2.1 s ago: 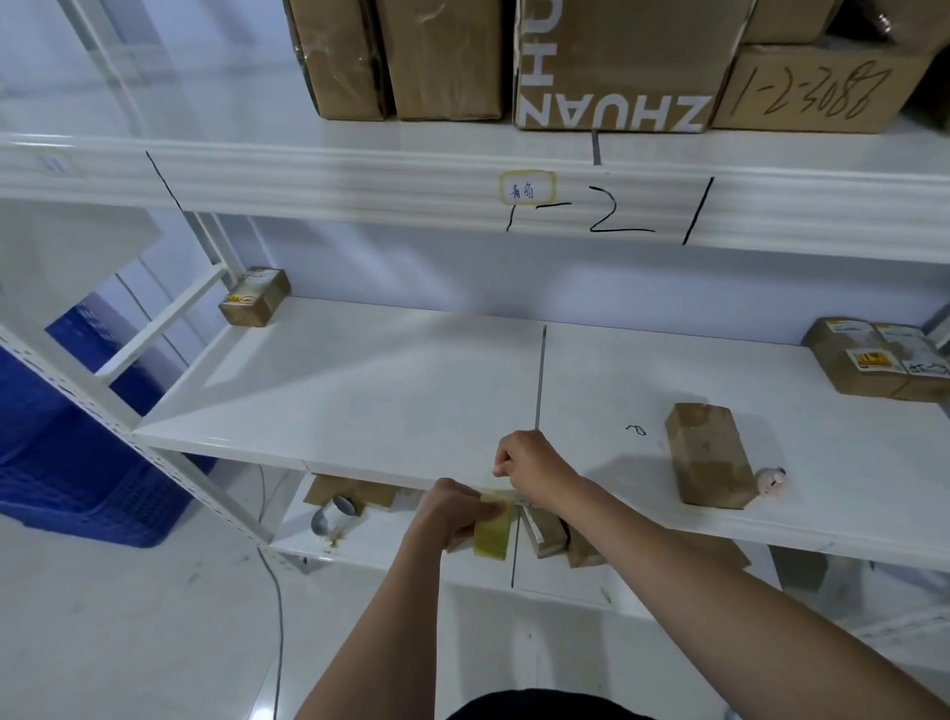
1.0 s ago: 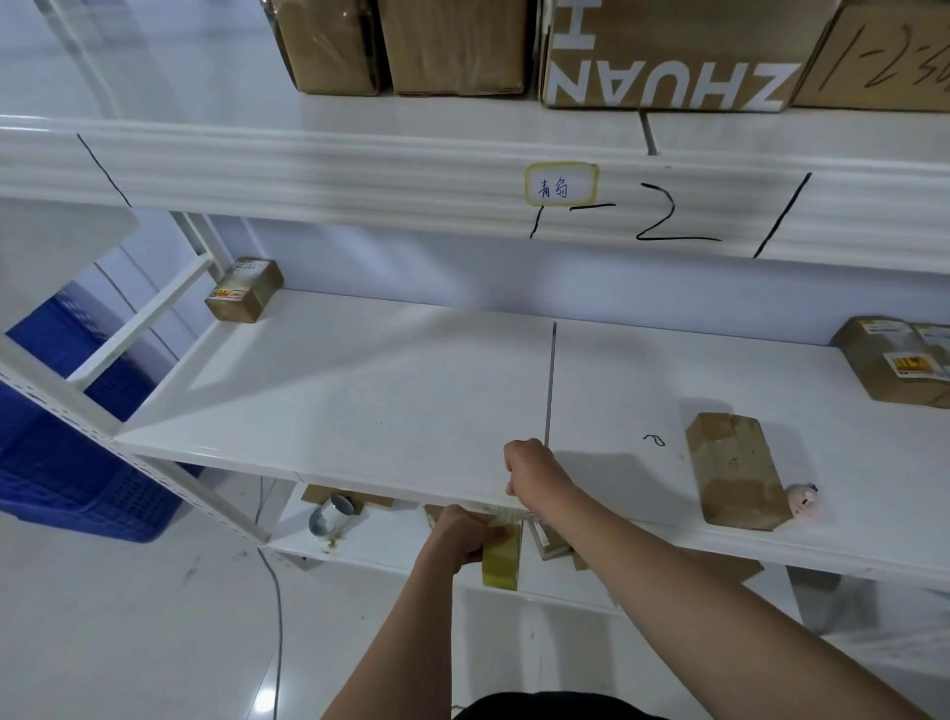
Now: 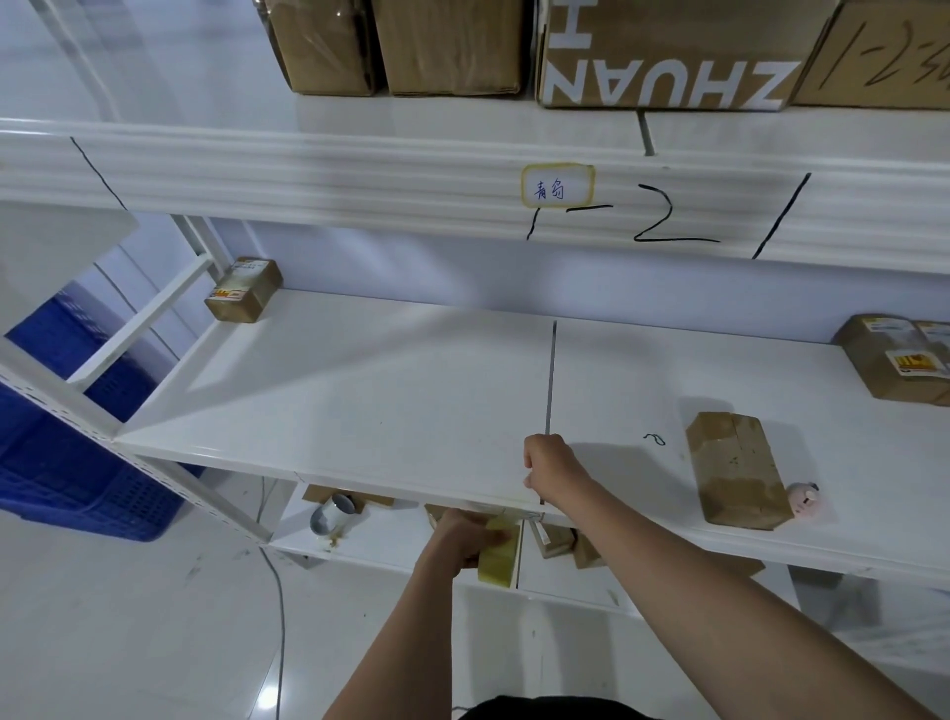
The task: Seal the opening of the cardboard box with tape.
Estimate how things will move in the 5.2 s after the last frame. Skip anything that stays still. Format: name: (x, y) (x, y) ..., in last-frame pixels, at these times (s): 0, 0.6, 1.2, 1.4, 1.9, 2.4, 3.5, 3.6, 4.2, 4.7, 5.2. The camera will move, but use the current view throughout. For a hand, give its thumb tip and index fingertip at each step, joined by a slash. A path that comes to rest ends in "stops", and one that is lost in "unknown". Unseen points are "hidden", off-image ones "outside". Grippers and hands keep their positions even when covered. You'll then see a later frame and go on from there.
strip of clear tape: hidden hidden hidden hidden hidden (599, 542) (632, 448) (662, 444) (759, 467) (800, 470) (796, 465)
left hand: (511, 537)/(500, 527) (516, 525)/(502, 538) (589, 554)/(588, 540) (589, 548)/(591, 538) (581, 551)/(584, 560) (580, 498)/(579, 539) (577, 514)/(583, 530) (596, 486)/(617, 527) (706, 440)/(698, 437) (746, 449)/(751, 451) (747, 444)/(748, 447)
right hand: (541, 473)/(534, 464) (617, 477)/(610, 484) (618, 567)/(618, 565) (600, 557)/(604, 556) (598, 548)/(592, 551) (624, 549)/(615, 548) (649, 450)/(647, 450) (664, 431)/(662, 435) (777, 459)/(776, 464) (854, 481)/(849, 485) (847, 471)/(835, 462)

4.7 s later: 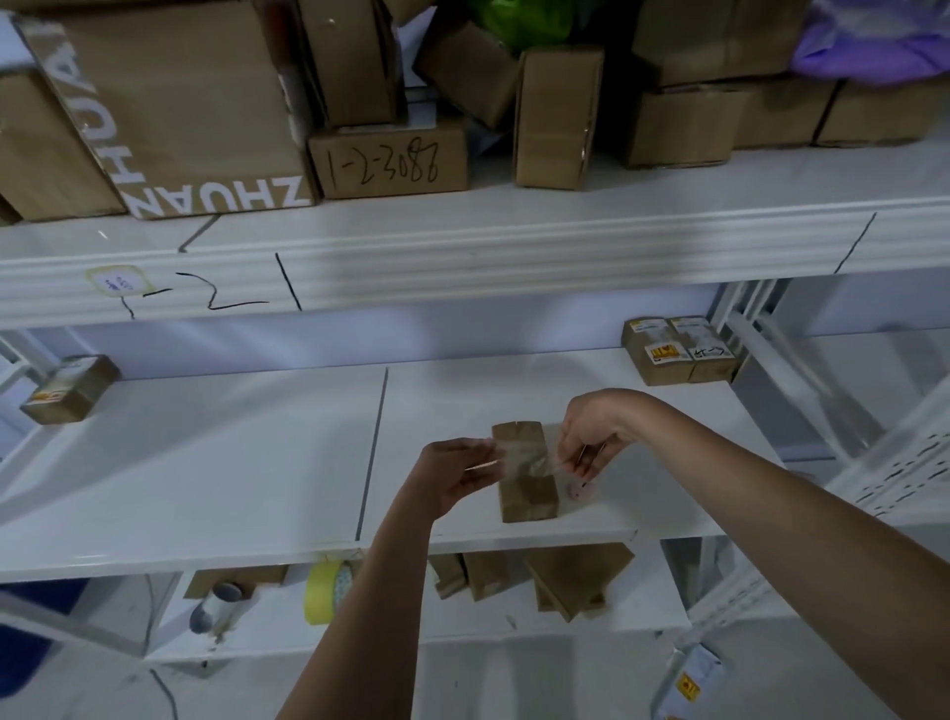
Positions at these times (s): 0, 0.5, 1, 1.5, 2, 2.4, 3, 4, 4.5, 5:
strip of clear tape: (528, 459) (532, 455) (522, 437) (521, 447) (522, 454) (524, 457) (523, 460) stops
left hand: (488, 450)/(495, 450) (490, 445)/(496, 447) (486, 434)/(484, 442) (490, 441)/(485, 449) (489, 459)/(484, 463) (495, 455)/(486, 462) (491, 457)/(483, 463) (497, 474)/(490, 473) (501, 476)/(494, 472) (499, 467)/(492, 477)
right hand: (562, 458)/(565, 462) (564, 452)/(564, 446) (553, 439)/(556, 440) (550, 443)/(550, 446) (556, 453)/(561, 451) (562, 454)/(564, 451) (558, 458)/(564, 460) (551, 465)/(560, 468) (554, 467)/(558, 467) (556, 464)/(565, 459)

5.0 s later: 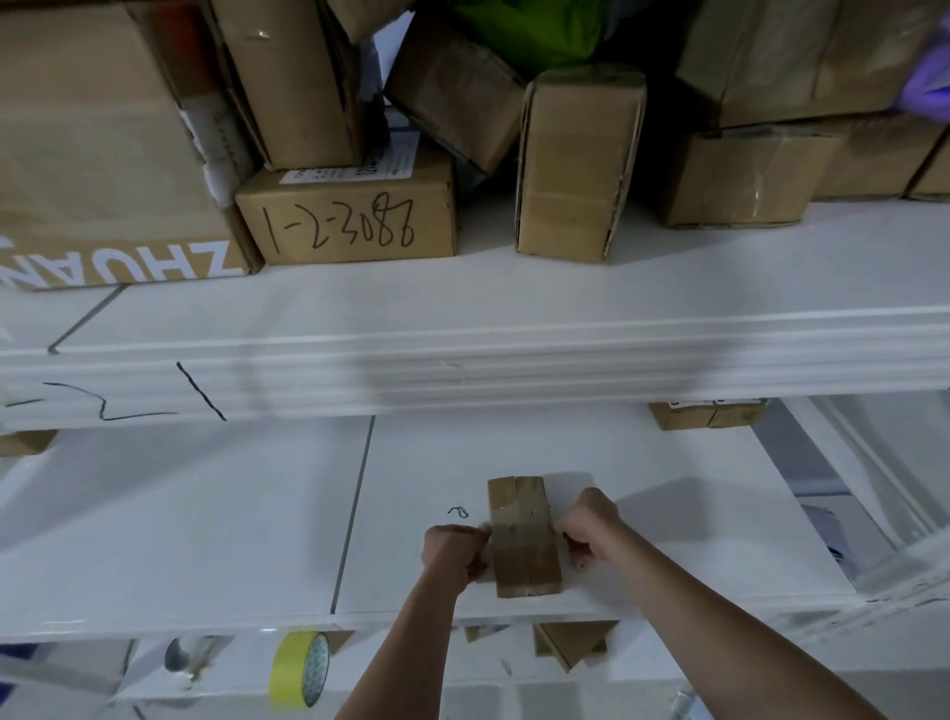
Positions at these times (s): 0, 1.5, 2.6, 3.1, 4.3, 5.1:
small brown cardboard box: (524, 536) (525, 539) (525, 537) (524, 538) (523, 541) (517, 510)
left hand: (495, 531)/(488, 542) (513, 528)/(489, 534) (511, 512)/(486, 532) (513, 542)/(489, 552) (494, 535)/(481, 562) (490, 495)/(488, 531)
right hand: (560, 530)/(571, 527) (550, 520)/(559, 520) (564, 511)/(561, 511) (561, 535)/(555, 534) (550, 533)/(550, 549) (512, 502)/(542, 501)

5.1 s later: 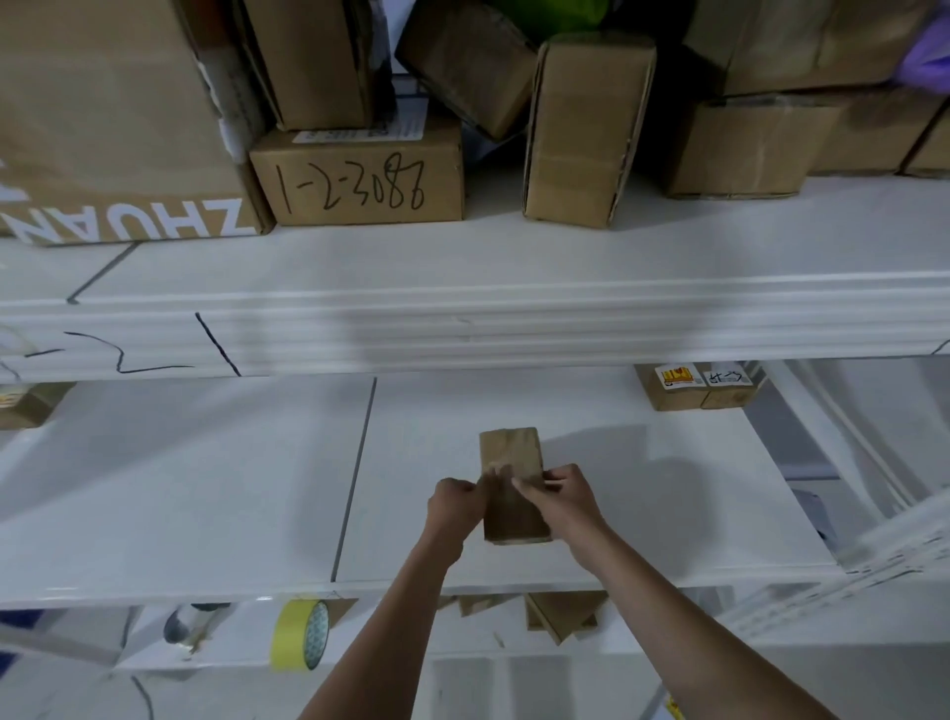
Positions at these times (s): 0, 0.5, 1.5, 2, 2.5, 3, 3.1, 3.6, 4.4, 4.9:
small brown cardboard box: (514, 484) (503, 452) (512, 451) (513, 454) (497, 463) (510, 485) (511, 489) (514, 521) stops
left hand: (488, 469)/(485, 505) (517, 448)/(503, 458) (493, 423)/(518, 454) (492, 424)/(511, 458) (516, 453)/(486, 451) (492, 459)/(497, 487) (490, 464)/(494, 490) (492, 505)/(486, 495) (466, 490)/(463, 480) (376, 519)/(379, 513)
right hand: (509, 476)/(538, 476) (523, 456)/(520, 443) (533, 419)/(524, 432) (525, 423)/(525, 443) (547, 423)/(534, 452) (518, 453)/(519, 478) (518, 457)/(522, 477) (522, 486)/(537, 505) (524, 466)/(542, 460) (412, 490)/(428, 477)

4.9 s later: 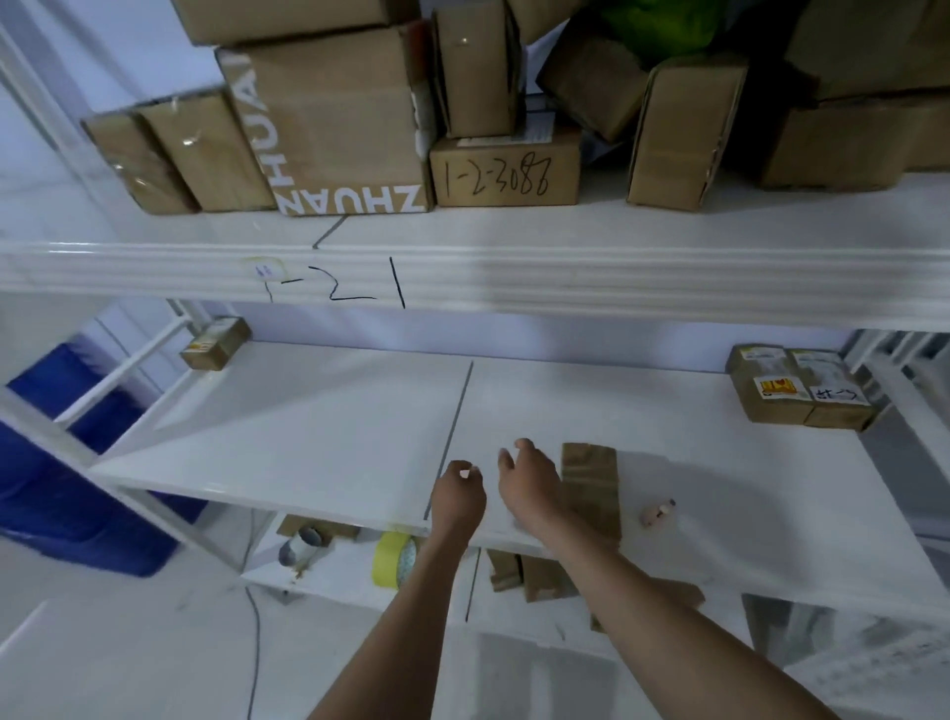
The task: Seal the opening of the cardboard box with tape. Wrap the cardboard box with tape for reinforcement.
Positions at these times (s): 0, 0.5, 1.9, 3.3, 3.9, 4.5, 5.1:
yellowish tape roll: (395, 560) (395, 560) (395, 560) (391, 571) (386, 566) (372, 538) (449, 494)
left hand: (470, 466)/(471, 464) (379, 513)/(371, 503) (352, 552)/(363, 541) (380, 552)/(389, 559) (371, 546)/(387, 554) (363, 513)/(379, 523) (467, 478)/(452, 491)
right hand: (502, 448)/(515, 442) (417, 486)/(431, 486) (406, 541)/(409, 537) (385, 520)/(412, 534) (379, 516)/(377, 521) (381, 502)/(389, 504) (509, 479)/(509, 480)

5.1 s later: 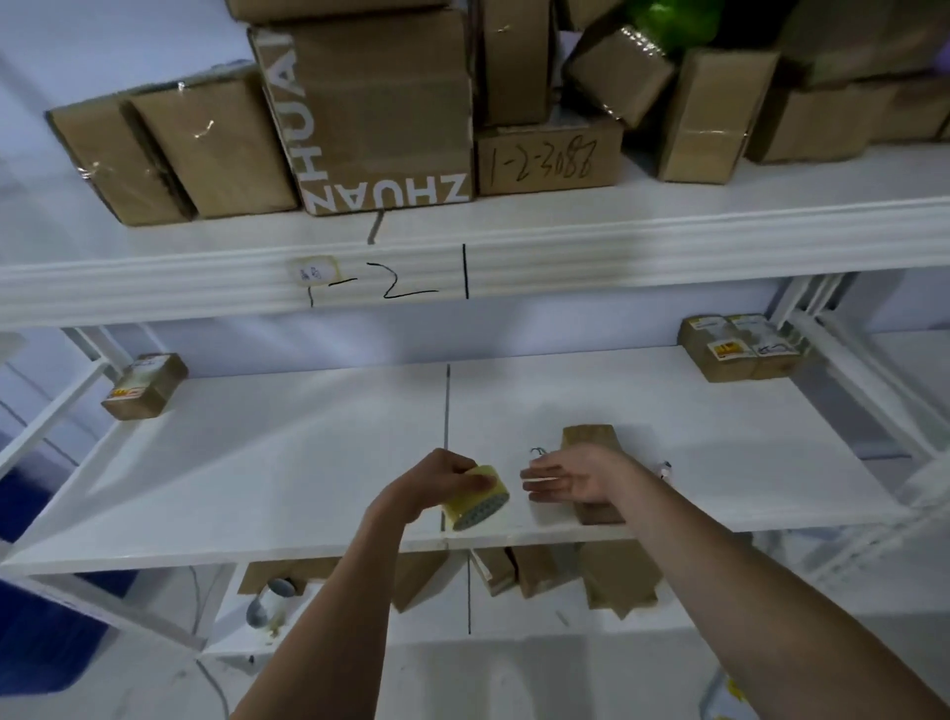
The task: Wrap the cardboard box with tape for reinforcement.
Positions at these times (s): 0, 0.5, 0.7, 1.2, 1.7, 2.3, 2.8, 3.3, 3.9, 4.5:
yellowish tape roll: (475, 497) (567, 460) (555, 456) (526, 468) (533, 476) (531, 485) (533, 488) (531, 489) (536, 488) (537, 484)
left hand: (492, 476)/(482, 492) (561, 444)/(556, 457) (560, 432)/(553, 445) (557, 442)/(531, 450) (568, 452)/(541, 455) (565, 459)/(538, 461) (566, 464)/(540, 465) (561, 464)/(539, 468) (564, 467)/(540, 471) (553, 454)/(530, 472)
right hand: (530, 470)/(529, 471) (611, 426)/(620, 434) (617, 419)/(625, 427) (620, 434)/(624, 446) (627, 453)/(635, 460) (626, 462)/(634, 468) (631, 473)/(633, 476) (627, 476)/(636, 479) (583, 455)/(609, 451) (570, 433)/(615, 434)

